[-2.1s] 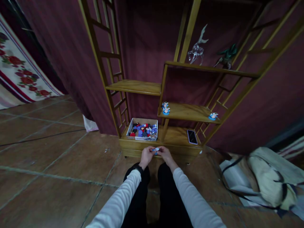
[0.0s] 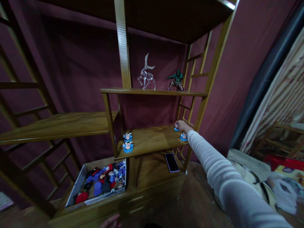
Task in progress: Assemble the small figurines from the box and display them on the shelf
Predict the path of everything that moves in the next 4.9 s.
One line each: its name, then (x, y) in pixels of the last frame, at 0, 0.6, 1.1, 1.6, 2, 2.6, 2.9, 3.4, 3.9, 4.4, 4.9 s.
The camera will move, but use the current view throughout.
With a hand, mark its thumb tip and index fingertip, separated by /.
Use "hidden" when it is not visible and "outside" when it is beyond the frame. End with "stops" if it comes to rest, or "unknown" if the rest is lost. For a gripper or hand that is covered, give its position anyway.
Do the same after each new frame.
purple and white figurine: hidden hidden hidden hidden hidden (112, 179) (108, 180) (103, 183) (99, 178) (70, 182) (71, 177)
round purple base: (98, 186) (98, 186) (98, 186) (98, 186) (98, 186) (98, 186) (98, 186) (98, 186) (98, 186) (98, 186) (90, 197)
right hand: (177, 128)/(175, 126) (178, 131)/(176, 128) (178, 131)/(177, 129) (175, 124)/(173, 121) (147, 175)/(144, 173) (114, 180)/(114, 176) (109, 183)/(108, 176) (103, 186)/(102, 180) (103, 175)/(102, 174) (107, 175)/(105, 175) (90, 195)/(89, 194)

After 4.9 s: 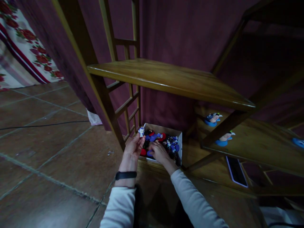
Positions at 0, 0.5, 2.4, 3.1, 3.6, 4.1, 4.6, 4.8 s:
purple and white figurine: (142, 131) (169, 144) (173, 144) (172, 146) (172, 148) (173, 148) (169, 145) (170, 147)
round purple base: (150, 153) (169, 150) (166, 147) (167, 149) (168, 152) (170, 151) (170, 149) (171, 152)
left hand: (140, 135)/(140, 134) (168, 144)/(168, 143) (170, 150)/(167, 147) (169, 148)/(165, 148) (169, 150)/(166, 149) (171, 151)/(167, 149) unknown
right hand: (151, 152)/(150, 151) (173, 148)/(172, 146) (173, 147)/(173, 140) (173, 148)/(172, 141) (172, 151)/(172, 144) (173, 151)/(171, 144) (176, 148)/(174, 141) (174, 150)/(171, 145)

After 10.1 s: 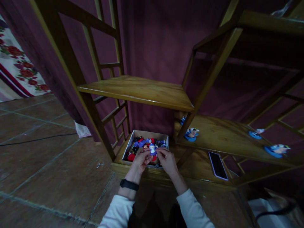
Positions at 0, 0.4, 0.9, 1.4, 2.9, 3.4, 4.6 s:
purple and white figurine: (153, 149) (153, 150) (154, 149) (154, 151) (155, 157) (163, 163) (159, 161)
round purple base: (153, 154) (153, 157) (156, 150) (156, 153) (155, 163) (158, 167) (157, 163)
left hand: (152, 151)/(150, 149) (151, 152)/(149, 150) (153, 150)/(151, 148) (154, 150)/(152, 150) (158, 165)/(155, 160) (165, 171)/(160, 161) (161, 168)/(157, 160)
right hand: (159, 152)/(154, 151) (158, 156)/(153, 153) (159, 153)/(157, 147) (156, 155)/(154, 148) (159, 162)/(158, 160) (165, 167)/(163, 160) (161, 164)/(160, 156)

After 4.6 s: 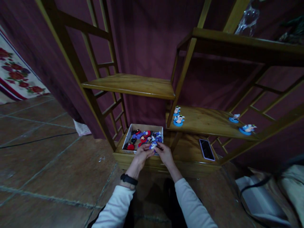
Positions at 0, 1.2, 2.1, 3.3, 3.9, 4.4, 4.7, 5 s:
purple and white figurine: (153, 146) (153, 145) (189, 153) (193, 118) (194, 121) stops
round purple base: (152, 148) (150, 147) (183, 156) (190, 122) (192, 125) stops
left hand: (155, 150)/(152, 145) (155, 150)/(151, 143) (152, 151)/(153, 147) (152, 147)/(152, 143) (137, 142)/(137, 138) (120, 140)/(117, 137) (116, 138)/(115, 135) (116, 137)/(115, 134)
right hand: (155, 148)/(155, 143) (155, 150)/(155, 143) (189, 155)/(190, 145) (192, 122)/(191, 116) (195, 136)/(193, 130) (148, 140)/(145, 138) (141, 141)/(138, 138) (147, 139)/(145, 137)

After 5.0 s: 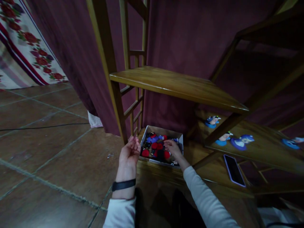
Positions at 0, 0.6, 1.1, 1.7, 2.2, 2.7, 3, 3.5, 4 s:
round purple base: (155, 139) (155, 139) (154, 140) (160, 145) (148, 137) (143, 137) (145, 137) (165, 146) (171, 147)
purple and white figurine: hidden hidden hidden hidden hidden hidden (168, 142) (176, 147) (179, 145)
left hand: (135, 142)/(133, 138) (134, 141)/(133, 137) (136, 141)/(135, 137) (161, 148)/(160, 147) (148, 138)/(146, 136) (143, 139)/(143, 136) (144, 139)/(144, 136) (164, 145)/(164, 143) (169, 146)/(168, 145)
right hand: (165, 145)/(163, 143) (162, 140)/(159, 138) (156, 141)/(156, 141) (162, 148)/(158, 151) (167, 148)/(167, 141) (175, 141)/(172, 140) (170, 144)/(169, 141) (177, 149)/(177, 144) (178, 147)/(178, 142)

